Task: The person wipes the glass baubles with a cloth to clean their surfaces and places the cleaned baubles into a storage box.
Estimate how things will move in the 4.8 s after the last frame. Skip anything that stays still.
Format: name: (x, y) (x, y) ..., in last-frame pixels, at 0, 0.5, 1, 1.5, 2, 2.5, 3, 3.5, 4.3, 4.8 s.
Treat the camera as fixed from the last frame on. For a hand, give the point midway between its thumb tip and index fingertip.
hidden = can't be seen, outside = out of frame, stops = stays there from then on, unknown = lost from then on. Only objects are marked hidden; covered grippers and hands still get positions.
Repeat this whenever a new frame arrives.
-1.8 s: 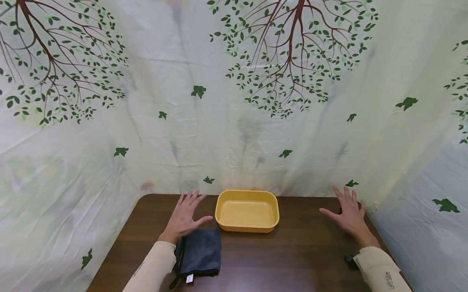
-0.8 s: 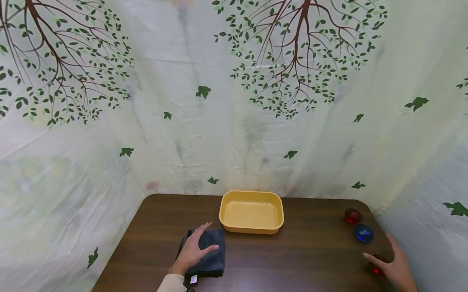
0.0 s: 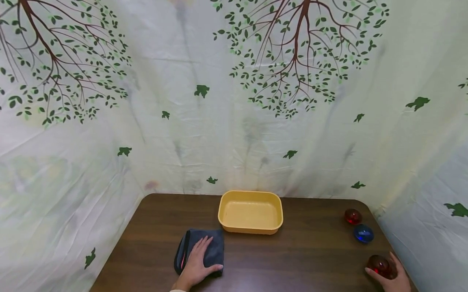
dark gray cloth: (200, 250) (200, 250) (200, 249) (200, 247) (201, 246) (201, 246) (199, 247) (197, 241) (199, 233) (204, 227)
red glass bauble: (380, 265) (380, 265) (379, 266) (380, 267) (379, 267) (374, 264) (369, 262) (354, 255) (325, 241) (305, 230)
left hand: (211, 250) (211, 254) (212, 258) (210, 256) (209, 253) (208, 252) (203, 249) (196, 241) (191, 228) (196, 224)

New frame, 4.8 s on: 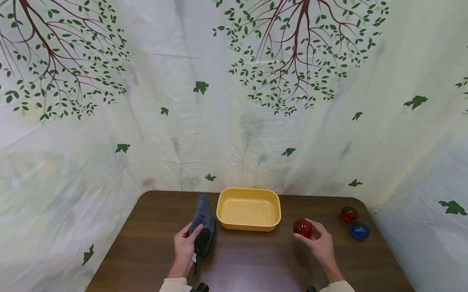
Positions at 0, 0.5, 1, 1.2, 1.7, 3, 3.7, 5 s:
dark gray cloth: (203, 224) (208, 221) (210, 219) (212, 218) (219, 217) (226, 215) stops
red glass bauble: (303, 228) (284, 220) (267, 216) (261, 215) (246, 212) (235, 210) stops
left hand: (194, 222) (200, 218) (203, 216) (205, 216) (211, 213) (218, 208) (220, 210) (222, 213)
right hand: (292, 226) (275, 218) (258, 214) (252, 213) (237, 210) (227, 210) stops

